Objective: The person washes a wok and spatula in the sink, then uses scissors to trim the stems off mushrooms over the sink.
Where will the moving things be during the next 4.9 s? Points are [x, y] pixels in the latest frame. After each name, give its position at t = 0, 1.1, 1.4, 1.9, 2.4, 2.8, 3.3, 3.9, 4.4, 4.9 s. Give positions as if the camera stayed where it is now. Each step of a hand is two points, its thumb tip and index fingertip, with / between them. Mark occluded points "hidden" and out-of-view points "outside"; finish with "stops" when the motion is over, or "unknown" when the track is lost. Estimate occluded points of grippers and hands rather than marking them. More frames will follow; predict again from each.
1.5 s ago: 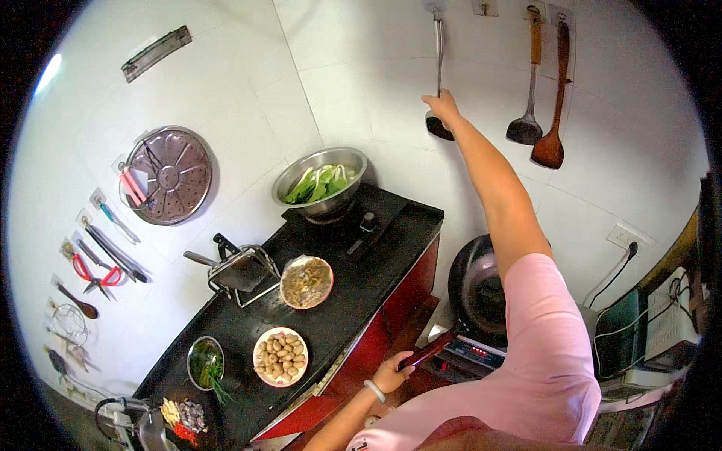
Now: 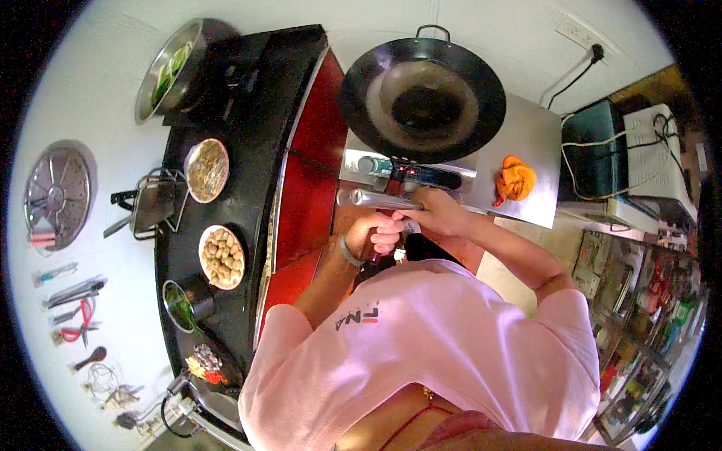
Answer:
black wok with red-brown handle: [422, 101] [228, 386] [228, 428] [235, 441] [224, 433] [213, 431] [212, 431] [214, 412] [214, 405] [214, 404]
steel spatula: [397, 204] [308, 391] [291, 431] outside [255, 447] [236, 443] [201, 427] [219, 400] stops
metal faucet lever: hidden hidden hidden [190, 365] [190, 365] [190, 365] [190, 365] [190, 365] [187, 368] [189, 386]
left hand: [389, 218]/[393, 218] [317, 413]/[320, 416] [303, 443]/[307, 441] outside outside [241, 449]/[243, 450] [243, 444]/[246, 445] [250, 422]/[251, 420] [252, 421]/[251, 417] [261, 426]/[257, 418]
right hand: [401, 214]/[413, 207] [320, 395]/[318, 386] [301, 429]/[299, 425] outside/[290, 442] [261, 449]/[269, 438] [242, 446]/[252, 441] [216, 431]/[224, 430] [226, 397]/[224, 395] [199, 359]/[199, 357] [204, 380]/[202, 377]

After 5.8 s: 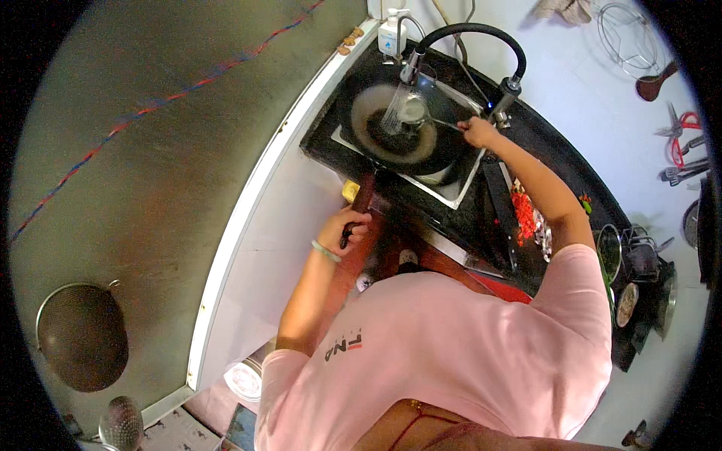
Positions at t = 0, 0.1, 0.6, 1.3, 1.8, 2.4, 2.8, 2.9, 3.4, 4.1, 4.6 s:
steel spatula: [440, 122] [429, 99] [462, 144] [405, 98] [472, 136] [429, 104] [440, 159] [438, 150] [398, 96] [434, 110] [429, 132]
right hand: [470, 137]/[460, 128] [462, 111]/[447, 102] [488, 137]/[474, 134] [455, 94]/[432, 87] [504, 128]/[493, 130] [435, 105]/[433, 109] [464, 161]/[453, 157] [464, 155]/[454, 150] [449, 111]/[429, 99] [461, 109]/[454, 106] [483, 133]/[462, 127]

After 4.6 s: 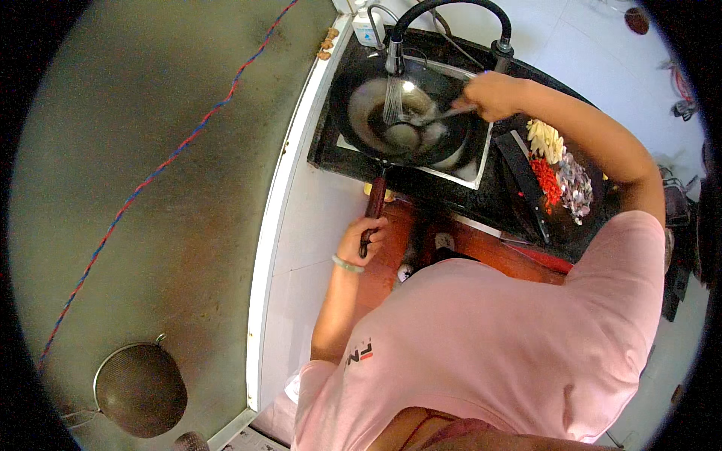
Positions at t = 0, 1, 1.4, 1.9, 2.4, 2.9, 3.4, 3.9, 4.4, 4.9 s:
black wok with red-brown handle: [399, 113] [412, 110] [415, 110] [427, 106] [430, 84] [412, 74] [409, 77] [412, 74] [420, 83] [426, 219]
steel spatula: [432, 120] [432, 141] [438, 129] [439, 142] [471, 147] [481, 158] [480, 157] [483, 157] [477, 171] [473, 220]
left hand: [376, 219]/[383, 219] [375, 217]/[381, 219] [366, 213]/[381, 212] [374, 206]/[388, 199] [372, 210]/[379, 200] [369, 221]/[370, 211] [369, 221]/[370, 211] [371, 216]/[371, 208] [370, 221]/[373, 214] [337, 321]/[353, 304]
right hand: [487, 108]/[465, 106] [486, 103]/[497, 82] [465, 145]/[470, 130] [463, 172]/[462, 160] [498, 195]/[489, 180] [499, 184]/[487, 183] [497, 180]/[487, 183] [499, 178]/[488, 180] [492, 192]/[488, 196] [495, 282]/[499, 256]

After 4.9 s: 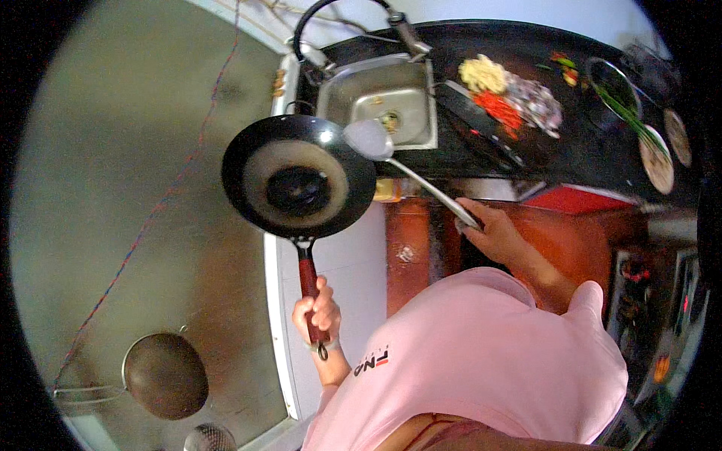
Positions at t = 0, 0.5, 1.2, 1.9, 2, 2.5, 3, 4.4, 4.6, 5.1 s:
black wok with red-brown handle: [298, 177] [477, 414] hidden hidden hidden hidden hidden hidden hidden hidden
steel spatula: [415, 178] [483, 276] [668, 361] hidden hidden hidden [693, 310] hidden hidden hidden
left hand: [308, 299]/[319, 283] [336, 388]/[353, 375] [651, 365]/[655, 367] unknown
right hand: [469, 230]/[461, 202] [514, 349]/[526, 326] [633, 408]/[649, 400] unknown

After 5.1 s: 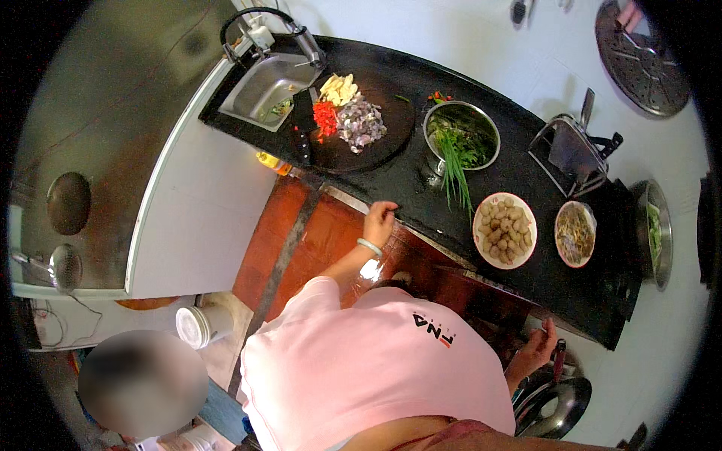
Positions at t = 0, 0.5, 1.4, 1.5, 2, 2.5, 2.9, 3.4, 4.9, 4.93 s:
left hand: [391, 212]/[394, 206] [307, 160]/[307, 156] [309, 73]/[312, 70] [290, 69]/[292, 64] [353, 116]/[361, 98] [376, 354]/[392, 356] [366, 421]/[374, 427] outside [279, 425]/[283, 427] [278, 425]/[283, 427]
right hand: [540, 332]/[549, 321] [532, 279]/[535, 267] [414, 273]/[421, 261] [413, 277]/[419, 264] [309, 378]/[321, 377] [232, 412]/[237, 421] [218, 417]/[221, 423] [197, 425]/[201, 429] [252, 412]/[256, 408] [253, 412]/[256, 409]

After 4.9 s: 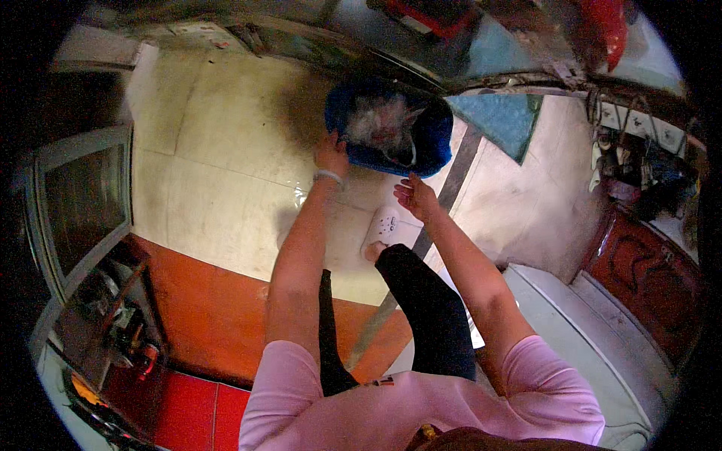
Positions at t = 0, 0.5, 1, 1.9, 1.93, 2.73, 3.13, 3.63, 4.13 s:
trash bin with blue liner: [388, 127] [449, 161] [450, 168] stops
metal-framed glass cabinet door: [327, 59] [327, 59] [343, 61] [328, 87] [322, 86] [321, 91] [320, 91] [319, 90] [336, 58]
left hand: [343, 142]/[334, 130] [398, 174]/[396, 166] [408, 94]/[406, 91] [386, 157]/[384, 151] [385, 156]/[383, 150] [377, 157]/[375, 149] [378, 158]/[376, 152] [369, 156]/[369, 149] [400, 105]/[396, 103]
right hand: [411, 173]/[401, 179] [477, 190]/[472, 197] [483, 180]/[481, 169] [405, 57]/[404, 56] [407, 56]/[406, 55] [401, 48]/[403, 46] [404, 47]/[405, 44] [403, 72]/[403, 68] [511, 182]/[508, 182]

